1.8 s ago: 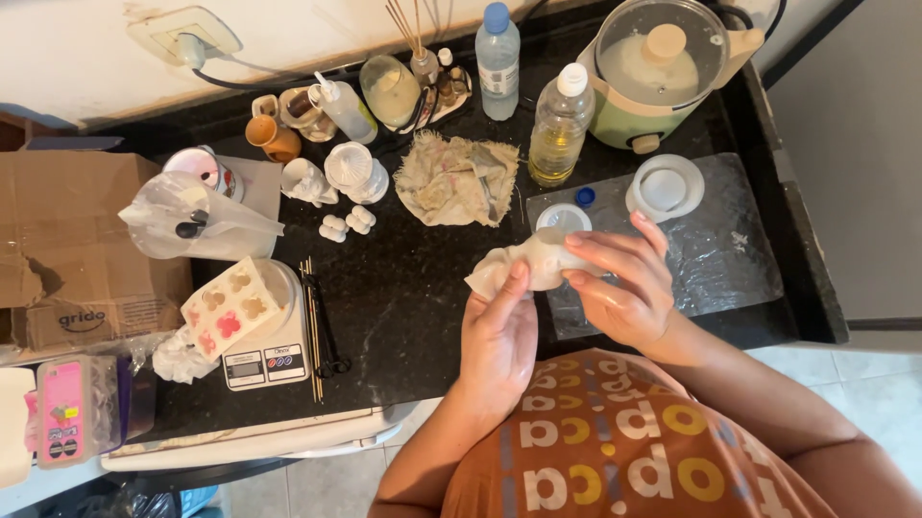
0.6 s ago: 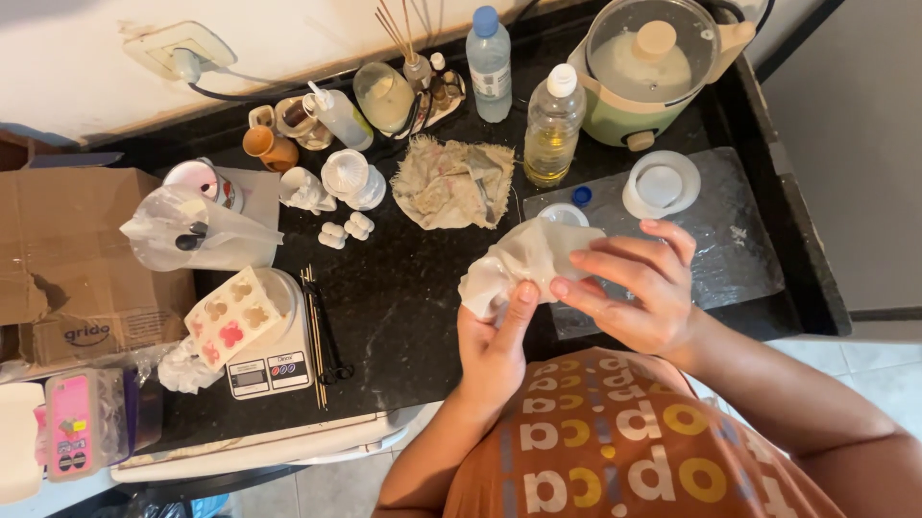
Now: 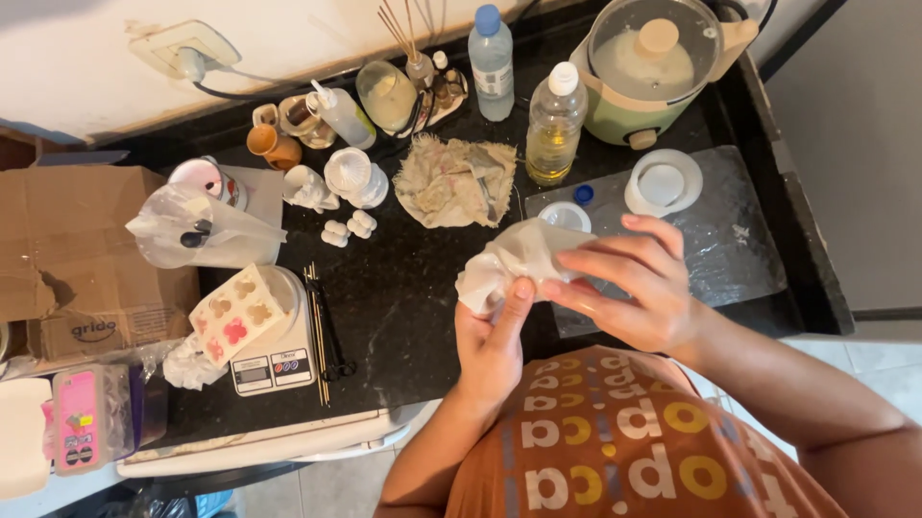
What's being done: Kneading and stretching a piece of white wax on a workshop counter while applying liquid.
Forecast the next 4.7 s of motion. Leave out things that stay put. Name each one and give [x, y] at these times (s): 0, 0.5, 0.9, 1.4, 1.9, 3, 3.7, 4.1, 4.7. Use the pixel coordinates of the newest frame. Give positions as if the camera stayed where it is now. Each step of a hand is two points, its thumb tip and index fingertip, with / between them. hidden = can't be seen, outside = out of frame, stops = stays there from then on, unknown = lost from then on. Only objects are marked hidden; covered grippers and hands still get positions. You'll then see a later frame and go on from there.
soft white translucent wax-like piece: [519, 263] [517, 273] [516, 274] [518, 274] [532, 277] [513, 274] [514, 277] [531, 287] [548, 287]
left hand: [531, 275]/[533, 273] [545, 293]/[543, 283] [545, 297]/[549, 294] [530, 285]/[532, 279] [546, 292]/[530, 261] [566, 280]/[529, 277] [547, 310]/[516, 306] [561, 312]/[525, 292] [568, 308]/[536, 283]
right hand: [559, 274]/[544, 291] [560, 300]/[573, 281] [554, 298]/[570, 288] [555, 311]/[557, 292] [559, 317]/[562, 265] [566, 280]/[536, 255] [541, 269]/[547, 233] [563, 281]/[567, 252] [571, 322]/[559, 268]

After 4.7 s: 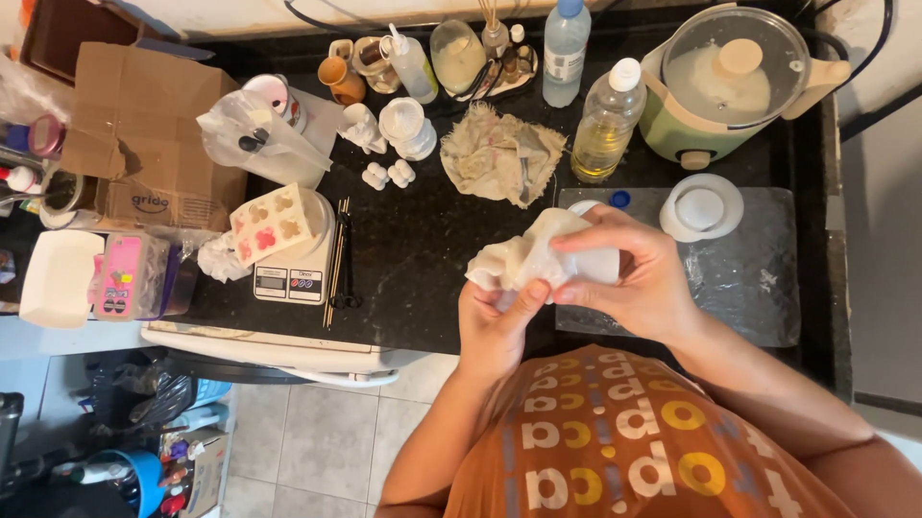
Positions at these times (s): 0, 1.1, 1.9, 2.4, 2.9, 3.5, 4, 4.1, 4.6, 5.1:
soft white translucent wax-like piece: [542, 258] [534, 262] [507, 268] [502, 283] [510, 288] [502, 278] [509, 272] [507, 271] [518, 255] [529, 256]
left hand: [554, 280]/[533, 252] [535, 283]/[528, 272] [529, 266]/[526, 269] [527, 281]/[528, 304] [529, 287]/[527, 307] [526, 282]/[525, 294] [516, 257]/[524, 283] [513, 264]/[516, 293] [545, 270]/[525, 259] [572, 274]/[536, 258]
right hand: [553, 293]/[555, 242] [547, 297]/[561, 271] [534, 276]/[542, 266] [533, 294]/[536, 291] [554, 301]/[566, 289] [533, 302]/[548, 281] [528, 280]/[553, 265] [531, 277]/[549, 266] [566, 247]/[562, 232] [574, 266]/[574, 244]

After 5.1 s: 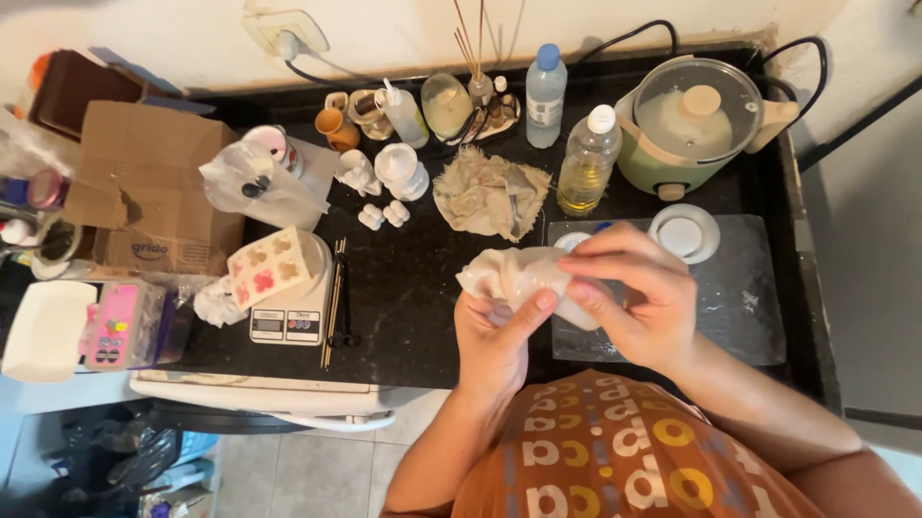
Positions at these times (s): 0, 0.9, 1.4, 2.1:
soft white translucent wax-like piece: [526, 279] [519, 274] [490, 268] [461, 262]
left hand: [567, 294]/[532, 281] [547, 282]/[529, 282] [510, 290]/[488, 278] [495, 269]/[486, 245]
right hand: [568, 286]/[567, 266] [549, 272]/[542, 260] [525, 271]/[518, 245] [503, 246]/[502, 229]

